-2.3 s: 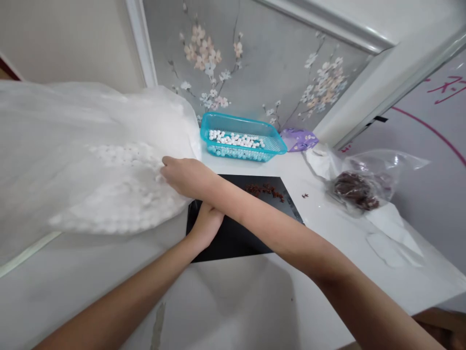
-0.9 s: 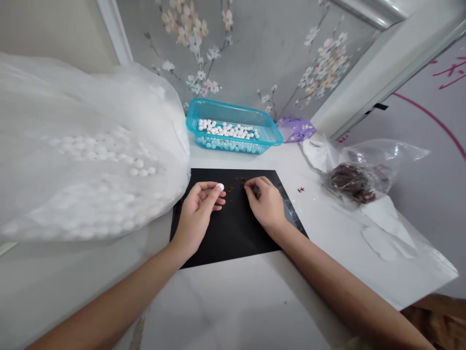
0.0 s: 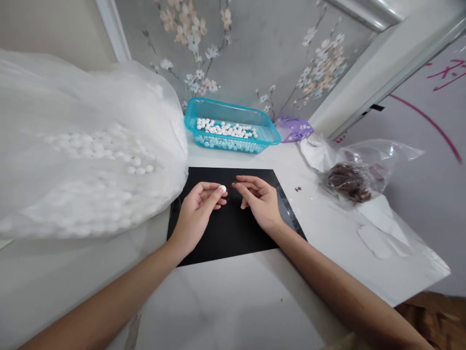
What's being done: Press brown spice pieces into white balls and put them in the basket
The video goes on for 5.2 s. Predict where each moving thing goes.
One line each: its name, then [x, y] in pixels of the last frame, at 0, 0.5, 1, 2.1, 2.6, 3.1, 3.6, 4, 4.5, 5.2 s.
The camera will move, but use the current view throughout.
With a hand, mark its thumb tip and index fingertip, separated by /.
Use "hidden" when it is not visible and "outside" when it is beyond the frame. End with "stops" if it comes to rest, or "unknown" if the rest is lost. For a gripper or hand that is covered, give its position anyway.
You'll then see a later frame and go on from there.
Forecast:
white ball: [223, 189] [222, 187] [224, 186] [228, 193] [228, 196] [228, 195] [228, 191] [252, 119] hidden hidden
left hand: [223, 188]/[222, 190] [225, 187]/[220, 187] [226, 188]/[220, 186] [230, 198]/[226, 191] [232, 199]/[227, 194] [232, 199]/[228, 192] [226, 191]/[228, 190] [220, 186]/[227, 192] [217, 195]/[223, 197] [218, 184]/[223, 184]
right hand: [237, 184]/[236, 180] [232, 185]/[233, 190] [237, 181]/[235, 188] [234, 187]/[239, 195] [233, 190]/[237, 197] [232, 188]/[237, 196] [229, 198]/[227, 186] [253, 123]/[252, 116] [131, 174]/[128, 178] [224, 189]/[223, 186]

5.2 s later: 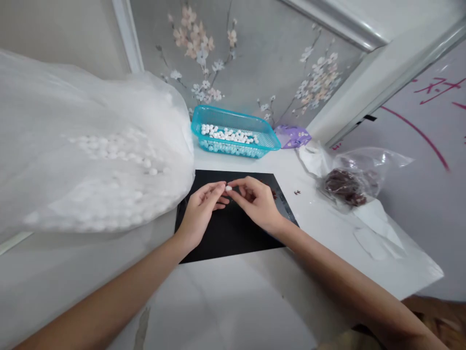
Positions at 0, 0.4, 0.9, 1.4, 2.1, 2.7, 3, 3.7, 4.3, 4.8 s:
white ball: [229, 189] [224, 185] [224, 185] [226, 186] [230, 189] [234, 193] stops
small brown spice piece: hidden hidden [237, 184] [235, 193] [235, 195] [237, 195] [238, 194] hidden hidden hidden
left hand: [225, 184]/[229, 185] [225, 185]/[226, 185] [225, 185]/[226, 186] [228, 187]/[228, 185] [231, 191]/[230, 186] [235, 193]/[236, 189] [236, 195]/[236, 190] [236, 197]/[236, 192] [236, 193]/[237, 192] [237, 193]/[238, 196]
right hand: [230, 189]/[228, 187] [240, 189]/[232, 179] [241, 187]/[238, 186] [236, 196]/[238, 196] [240, 195]/[237, 200] [240, 195]/[240, 202] [239, 196]/[240, 203] [240, 196]/[248, 203] [238, 201]/[236, 194] [238, 201]/[240, 197]

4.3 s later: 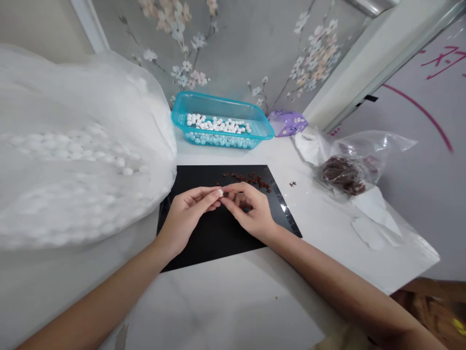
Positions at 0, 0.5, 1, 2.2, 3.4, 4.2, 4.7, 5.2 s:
left hand: [221, 193]/[224, 191] [223, 192]/[224, 196] [222, 194]/[222, 205] [221, 192]/[223, 205] [214, 195]/[216, 193] [210, 198]/[209, 203] [213, 188]/[212, 185] [213, 186]/[208, 185]
right hand: [225, 201]/[223, 193] [224, 201]/[227, 197] [222, 205]/[224, 198] [223, 203]/[226, 194] [196, 106]/[193, 91] [141, 163]/[142, 163] [216, 189]/[214, 185] [225, 192]/[225, 193]

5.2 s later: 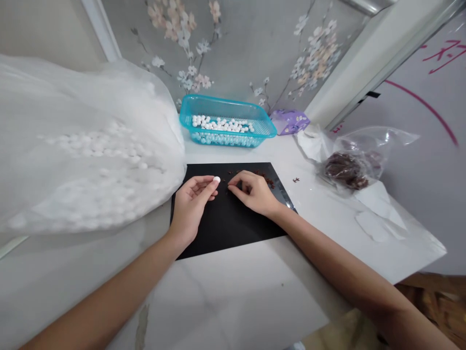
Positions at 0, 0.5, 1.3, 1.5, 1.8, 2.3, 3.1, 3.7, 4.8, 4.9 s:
white ball: [217, 180] [221, 183] [221, 182] [222, 183] [223, 184] [224, 185] [226, 188] [226, 186] hidden hidden
left hand: [221, 181]/[216, 180] [225, 185]/[219, 183] [223, 183]/[221, 180] [225, 184]/[223, 180] [226, 186]/[223, 181] [226, 187]/[223, 182] [227, 190]/[224, 186] [226, 184]/[227, 185] [206, 178]/[211, 179] [203, 177]/[208, 179]
right hand: [231, 188]/[231, 188] [232, 182]/[233, 179] [231, 179]/[231, 185] [230, 179]/[232, 185] [230, 180]/[230, 186] [230, 182]/[231, 186] [229, 188]/[231, 183] [231, 179]/[232, 185] [226, 100]/[233, 100] [211, 90]/[220, 94]

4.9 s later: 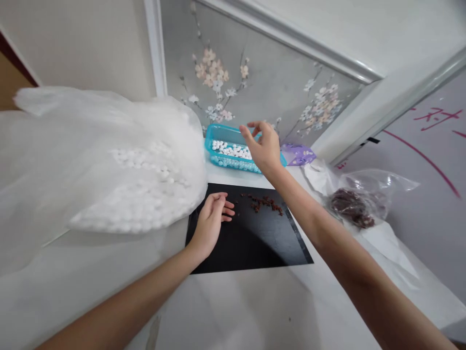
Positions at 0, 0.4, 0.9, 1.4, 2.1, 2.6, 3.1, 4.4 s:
white ball: hidden hidden [212, 169] [232, 201] [233, 201] [234, 201] stops
left hand: [224, 195]/[227, 197] [226, 204]/[228, 207] [217, 192]/[228, 197] [235, 200]/[233, 196] [236, 201]/[233, 197] [236, 201]/[234, 197] [236, 202]/[235, 198] [237, 199]/[239, 207]
right hand: [240, 126]/[245, 128] [166, 176]/[160, 175] [213, 175]/[210, 168] [240, 199]/[242, 192] [243, 196]/[243, 200] [240, 201]/[241, 205] [240, 201]/[244, 207] [239, 205]/[238, 200]

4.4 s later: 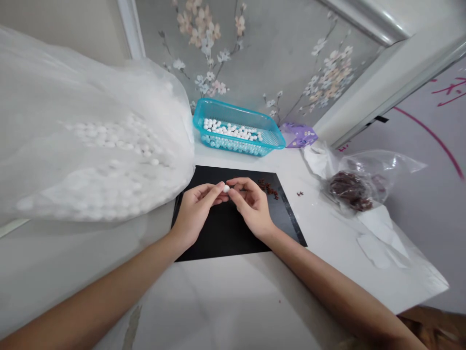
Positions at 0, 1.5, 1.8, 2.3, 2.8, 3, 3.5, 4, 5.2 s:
white ball: hidden hidden [236, 191] [228, 190] [229, 190] [228, 190] [224, 183] [225, 185] [228, 187]
small brown spice piece: hidden hidden hidden hidden hidden [236, 176] [230, 183] stops
left hand: [225, 184]/[228, 193] [209, 181]/[218, 186] [228, 186]/[229, 190] [232, 190]/[231, 193] [235, 196]/[227, 195] [234, 196]/[224, 193] [226, 183]/[227, 189] [229, 185]/[228, 190] [233, 190]/[229, 190]
right hand: [228, 190]/[228, 185] [179, 150]/[180, 148] [238, 193]/[237, 190] [232, 195]/[230, 187] [239, 182]/[235, 181] [240, 181]/[239, 180] [233, 187]/[231, 185] [233, 189]/[230, 186] [236, 184]/[235, 189]

